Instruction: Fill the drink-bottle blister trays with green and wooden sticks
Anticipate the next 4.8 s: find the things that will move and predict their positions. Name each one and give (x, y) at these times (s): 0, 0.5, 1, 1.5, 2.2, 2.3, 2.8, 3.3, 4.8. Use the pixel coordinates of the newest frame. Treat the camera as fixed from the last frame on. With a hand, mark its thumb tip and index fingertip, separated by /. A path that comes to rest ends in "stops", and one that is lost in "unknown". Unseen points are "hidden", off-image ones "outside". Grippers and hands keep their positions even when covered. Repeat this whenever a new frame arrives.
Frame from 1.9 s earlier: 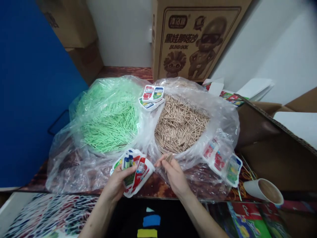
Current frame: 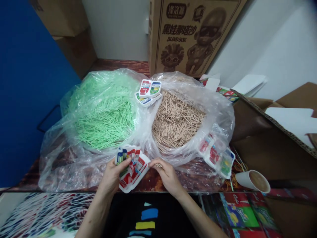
stack of bottle-print packets: (133, 169) (132, 170) (131, 170) (131, 169) (127, 168) stops
red and green bottle-print packet: hidden hidden hidden hidden (134, 167) (135, 167) (139, 165) (149, 169) (73, 169)
bunch of wooden sticks: (158, 165) (158, 165) (157, 165) (160, 160) hidden hidden hidden (164, 144) hidden
left hand: (132, 160)/(130, 156) (133, 161)/(130, 157) (133, 162)/(131, 158) (136, 161)/(133, 158) (136, 163)/(134, 161) (137, 163)/(136, 162) (144, 163)/(141, 164) (153, 164)/(151, 167) (71, 165)/(69, 163)
right hand: (155, 166)/(149, 168) (154, 165)/(149, 168) (154, 165)/(148, 168) (156, 162)/(152, 165) (165, 145)/(160, 145) (164, 144)/(161, 143) (168, 131)/(168, 135) (164, 135)/(162, 132) (151, 157)/(149, 157)

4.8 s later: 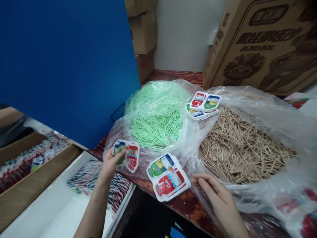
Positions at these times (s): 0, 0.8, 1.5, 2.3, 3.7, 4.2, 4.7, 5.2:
red and green bottle-print packet: (126, 155) (122, 153) (123, 151) (122, 148) (117, 148) (118, 150) (117, 127) (123, 137)
left hand: (127, 152)/(124, 150) (122, 149)/(121, 148) (122, 148)/(121, 147) (122, 146)/(120, 146) (116, 145)/(115, 145) (118, 148)/(117, 146) (117, 128)/(116, 127) (124, 135)/(122, 134)
right hand: (199, 180)/(194, 177) (139, 139)/(138, 142) (136, 134)/(135, 125) (135, 134)/(135, 130) (160, 136)/(154, 126) (167, 137)/(162, 139) (172, 139)/(162, 138) (179, 137)/(173, 132)

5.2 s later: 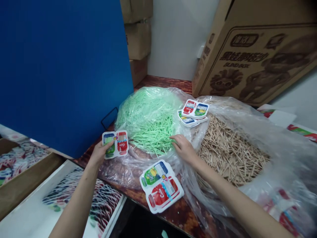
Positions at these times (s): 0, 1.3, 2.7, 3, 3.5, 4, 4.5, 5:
left hand: (115, 142)/(113, 140) (172, 202)/(178, 188) (159, 152)/(158, 145) (185, 168)/(189, 151) (154, 171)/(151, 164) (152, 166)/(149, 165) (151, 165)/(147, 168) (146, 164)/(147, 164)
right hand: (173, 143)/(167, 139) (167, 129)/(165, 130) (169, 130)/(170, 132) (176, 165)/(171, 167) (180, 187)/(175, 189) (182, 185)/(176, 185) (182, 184)/(176, 186) (179, 186)/(174, 186)

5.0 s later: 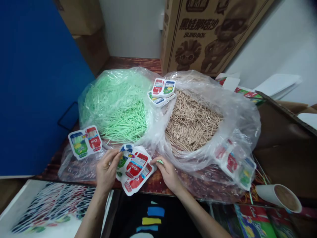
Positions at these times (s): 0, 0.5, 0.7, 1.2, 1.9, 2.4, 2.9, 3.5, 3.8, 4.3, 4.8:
red and green bottle-print packet: hidden hidden hidden hidden (132, 174) (131, 174) (150, 174) (163, 177) (163, 170) (166, 166) (167, 165)
bunch of green sticks: (160, 162) (160, 163) (159, 163) (160, 162) hidden hidden (165, 159) (166, 150) (163, 152) (161, 152) hidden
left hand: (121, 154)/(122, 154) (117, 163)/(119, 163) (121, 162)/(122, 163) (123, 161)/(124, 162) (123, 163)/(125, 165) (120, 163)/(123, 165) (137, 163)/(139, 164) (152, 162)/(154, 163) (151, 158)/(152, 157) (153, 157)/(153, 155) (160, 170)/(163, 172)
right hand: (156, 162)/(152, 164) (156, 164)/(152, 166) (156, 164)/(153, 166) (156, 163)/(153, 165) (137, 123)/(137, 124) (133, 121)/(134, 123) (162, 159)/(159, 161) (161, 154)/(156, 151) (165, 157)/(160, 148) (168, 156)/(163, 150) (177, 159)/(180, 167)

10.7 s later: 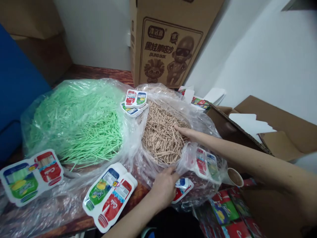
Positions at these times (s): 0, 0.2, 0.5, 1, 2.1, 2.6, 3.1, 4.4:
red and green bottle-print packet: (181, 188) (180, 189) (181, 189) (179, 191) (175, 189) (155, 182) (156, 184) (162, 171)
left hand: (171, 186)/(181, 180) (170, 186)/(180, 179) (169, 188)/(179, 182) (169, 188)/(179, 185) (168, 186)/(174, 189) (156, 177)/(156, 180) (158, 178)/(155, 168) (164, 166)/(161, 165)

